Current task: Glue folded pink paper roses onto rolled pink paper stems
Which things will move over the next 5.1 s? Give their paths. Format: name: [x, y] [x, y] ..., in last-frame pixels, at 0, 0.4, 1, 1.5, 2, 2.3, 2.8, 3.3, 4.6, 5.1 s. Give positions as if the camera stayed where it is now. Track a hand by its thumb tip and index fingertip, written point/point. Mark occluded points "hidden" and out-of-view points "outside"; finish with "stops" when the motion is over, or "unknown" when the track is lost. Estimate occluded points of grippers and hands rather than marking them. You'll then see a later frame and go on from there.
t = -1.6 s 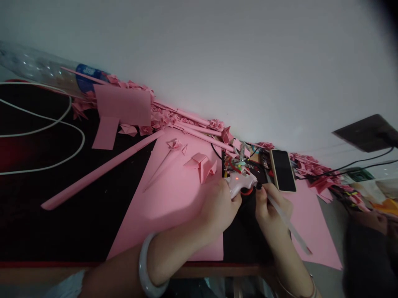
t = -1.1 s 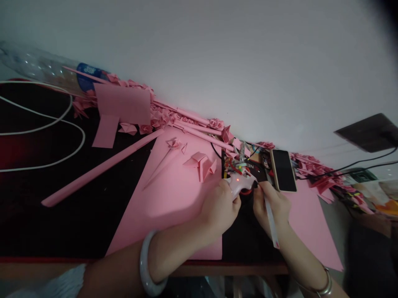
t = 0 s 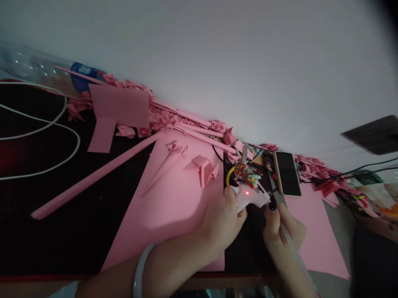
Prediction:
white hot glue gun: [249, 194] [247, 193] [247, 191] [249, 193] [247, 193] [247, 193] [252, 194] [262, 193] [254, 176] [275, 183]
translucent glue stick: [295, 251] [287, 245] [285, 231] [298, 246] [296, 242] [294, 238] [292, 239] [310, 211] [281, 144] [309, 157]
right hand: [271, 207]/[270, 224] [269, 203]/[267, 218] [266, 200]/[265, 214] [273, 211]/[272, 227] [269, 206]/[270, 222] [268, 203]/[266, 218] [256, 206]/[257, 202] [259, 192]/[257, 188] [248, 184]/[262, 196] [268, 193]/[285, 206]

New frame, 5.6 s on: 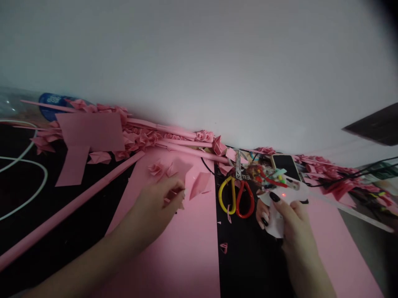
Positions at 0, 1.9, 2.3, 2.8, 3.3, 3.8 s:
white hot glue gun: [280, 190] [276, 194] [257, 207] [249, 186] stops
translucent glue stick: [348, 209] [367, 272] [261, 272] [229, 251] stops
folded pink paper scraps: [188, 180] [205, 154] [193, 151] [191, 167] [206, 196] [210, 197]
left hand: [181, 193]/[182, 200] [191, 162]/[188, 165] [176, 161]/[173, 163] [171, 179]/[166, 183] [184, 204]/[183, 216] [196, 203]/[199, 198]
right hand: [269, 196]/[271, 208] [261, 202]/[261, 190] [267, 224]/[262, 203] [260, 221]/[261, 195] [215, 208]/[206, 201] [216, 199]/[213, 196]

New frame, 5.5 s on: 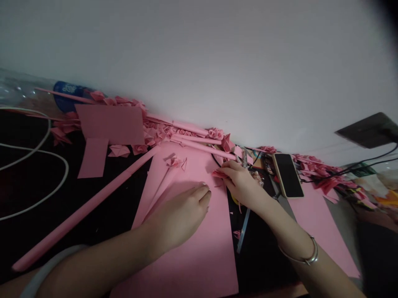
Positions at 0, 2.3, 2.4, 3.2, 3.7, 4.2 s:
folded pink paper scraps: [221, 174] [232, 167] [232, 171] [215, 178] [265, 151] hidden
right hand: [222, 174]/[215, 174] [233, 173]/[233, 170] [233, 176]/[235, 172] [226, 185]/[226, 182] [271, 153]/[272, 153] unknown

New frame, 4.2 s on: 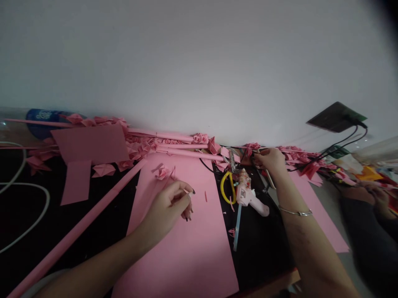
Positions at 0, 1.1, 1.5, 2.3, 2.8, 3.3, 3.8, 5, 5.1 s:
white hot glue gun: [246, 193] [261, 188] [286, 190] [237, 201] [232, 200] [230, 200] [230, 201] [268, 168] [262, 163]
translucent glue stick: [238, 227] [269, 228] [342, 201] [287, 208] [284, 211] [281, 209] [282, 211] [309, 209] [274, 196]
pink paper stem with rose: [154, 187] [154, 185] [158, 185] [181, 204] [181, 207] [182, 207] [182, 207] [169, 194] [169, 191]
left hand: [191, 197]/[191, 194] [160, 192]/[151, 187] [165, 193]/[152, 206] [192, 203]/[191, 212] [193, 204]/[190, 213] [192, 204]/[189, 215] [191, 205]/[188, 215] [179, 189]/[178, 197] [178, 189]/[177, 196]

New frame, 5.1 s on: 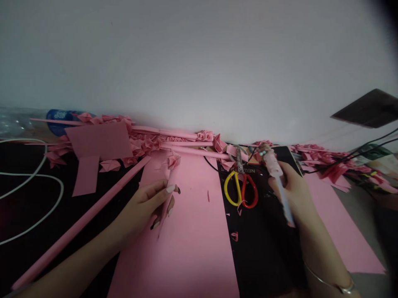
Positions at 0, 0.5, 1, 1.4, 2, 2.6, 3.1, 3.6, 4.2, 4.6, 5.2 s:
white hot glue gun: [272, 163] [249, 160] [247, 161] [241, 162] stops
translucent glue stick: [285, 201] [241, 181] [237, 178] [232, 180] [218, 186] stops
pink paper stem with rose: [169, 189] [168, 191] [170, 188] [169, 186] [170, 196] [169, 198] [170, 201] [174, 196] stops
square pink paper sheet: [99, 141] [99, 141] [99, 141] [99, 141] [89, 138] [36, 180] [30, 185] stops
left hand: [177, 187]/[177, 194] [176, 186]/[177, 194] [176, 185]/[179, 193] [175, 183]/[178, 190] [174, 183]/[172, 195] [175, 184]/[170, 197] [173, 186]/[168, 203] [180, 189]/[182, 199] [182, 194]/[177, 208] [182, 194]/[180, 207] [181, 194]/[176, 207]
right hand: [270, 177]/[268, 165] [254, 169]/[254, 157] [257, 166]/[257, 154] [183, 145]/[174, 147] [97, 128]/[108, 132] [74, 167]/[72, 178] [111, 170]/[101, 172] [157, 148]/[153, 149] [194, 140]/[188, 142] [165, 142]/[164, 137] [159, 137]/[149, 137]

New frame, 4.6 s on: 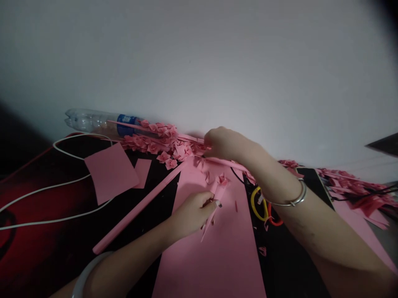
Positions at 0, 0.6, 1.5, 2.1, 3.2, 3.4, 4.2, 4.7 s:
right hand: [208, 152]/[205, 147] [206, 147]/[196, 146] [203, 150]/[195, 149] [185, 153]/[179, 158] [212, 161]/[206, 160] [216, 154]/[208, 154] [214, 165]/[208, 166] [215, 167]/[205, 168]

